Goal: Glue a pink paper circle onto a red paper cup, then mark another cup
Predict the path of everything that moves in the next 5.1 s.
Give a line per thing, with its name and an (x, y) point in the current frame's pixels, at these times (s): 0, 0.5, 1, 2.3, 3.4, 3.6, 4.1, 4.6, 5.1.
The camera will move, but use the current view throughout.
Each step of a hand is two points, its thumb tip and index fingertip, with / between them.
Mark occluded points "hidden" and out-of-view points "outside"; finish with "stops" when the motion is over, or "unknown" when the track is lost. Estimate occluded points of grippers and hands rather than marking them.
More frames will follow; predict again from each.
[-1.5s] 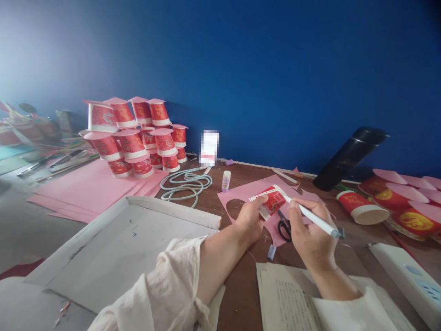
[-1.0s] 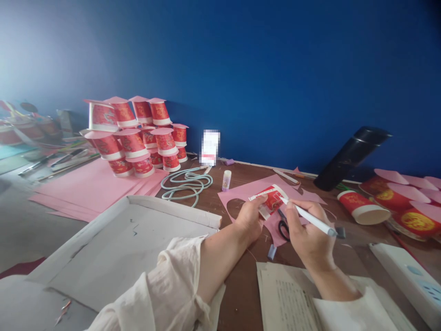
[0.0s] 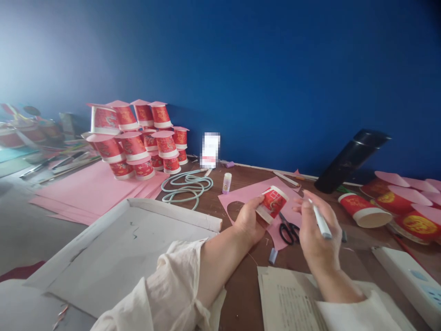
red paper cup: (271, 203) (282, 207) (277, 204) stops
left hand: (265, 195)/(268, 196) (271, 191)/(286, 198) (282, 204)/(281, 202) (286, 206)/(283, 202) (284, 205)/(281, 201) (283, 205)/(280, 202) (281, 203)/(278, 199) (283, 205)/(283, 200) (283, 205)/(283, 201)
right hand: (306, 202)/(304, 193) (300, 200)/(284, 201) (317, 199)/(306, 192) (297, 205)/(298, 203) (291, 207)/(292, 206) (289, 207)/(291, 207) (300, 205)/(300, 205) stops

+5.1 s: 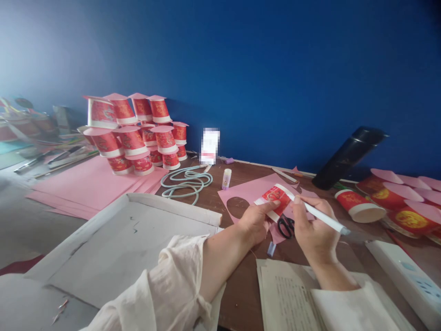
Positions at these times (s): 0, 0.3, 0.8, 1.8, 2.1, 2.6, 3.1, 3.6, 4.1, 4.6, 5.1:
white marker pen: (318, 214) (318, 214) (317, 214) (312, 215) (309, 215) (308, 215) (309, 215) (310, 215) (311, 215) (319, 215) (317, 214)
left hand: (282, 200)/(282, 196) (279, 197)/(278, 194) (275, 197)/(275, 195) (274, 196)/(273, 195) (276, 198)/(275, 196) (278, 199)/(277, 198) (276, 197)/(274, 197) (274, 197)/(274, 196) (273, 196)/(272, 195) (275, 198)/(275, 196) (276, 200)/(276, 197)
right hand: (297, 199)/(297, 199) (297, 200)/(299, 200) (295, 201)/(295, 200) (290, 202)/(291, 202) (289, 202)/(289, 202) (287, 202)/(287, 202) (288, 202)/(288, 202) (288, 202)/(289, 202) (290, 202)/(290, 203) (297, 200)/(299, 199) (295, 200)/(296, 200)

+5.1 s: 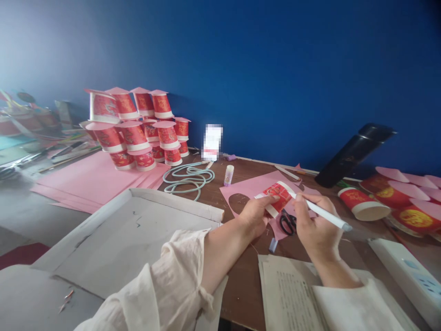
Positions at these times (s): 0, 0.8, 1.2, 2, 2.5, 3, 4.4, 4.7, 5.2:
red paper cup: (276, 197) (274, 195) (274, 195) (286, 204) (278, 199) (276, 197) (273, 196) (274, 197) (280, 195)
white marker pen: (321, 211) (313, 211) (317, 212) (321, 212) (323, 212) (318, 212) (317, 212) (322, 212) (309, 207)
left hand: (279, 197)/(279, 193) (276, 196)/(277, 194) (275, 195)/(276, 193) (291, 200)/(291, 197) (287, 199)/(283, 197) (291, 201)/(287, 200) (285, 198)/(281, 196) (282, 196)/(280, 193) (287, 193)/(288, 190)

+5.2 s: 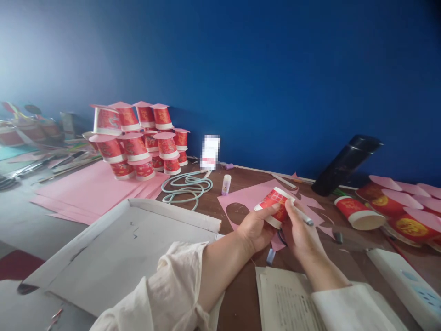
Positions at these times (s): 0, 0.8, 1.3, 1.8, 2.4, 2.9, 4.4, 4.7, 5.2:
red paper cup: (276, 205) (272, 197) (281, 199) (290, 200) (279, 194) (277, 192) stops
white marker pen: (303, 216) (309, 214) (304, 214) (309, 214) (314, 213) (317, 216) (303, 219) (307, 220) (310, 219)
left hand: (282, 203)/(282, 200) (283, 208)/(277, 203) (298, 217)/(292, 208) (297, 216)/(296, 215) (282, 207)/(281, 209) (281, 204)/(279, 206) (281, 212)/(280, 217) stops
right hand: (289, 200)/(279, 198) (300, 200)/(297, 196) (288, 203)/(294, 194) unknown

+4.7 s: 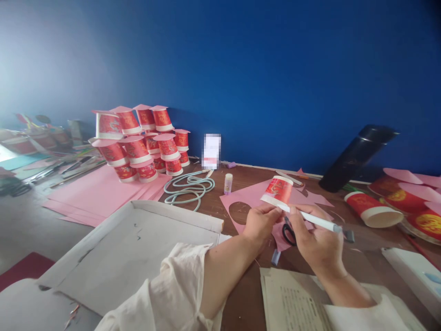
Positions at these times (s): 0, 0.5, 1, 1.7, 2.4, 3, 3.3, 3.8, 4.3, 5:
left hand: (287, 208)/(285, 215) (287, 207)/(286, 215) (287, 207)/(287, 214) (289, 206)/(287, 214) (286, 205)/(284, 211) (282, 203)/(280, 207) stops

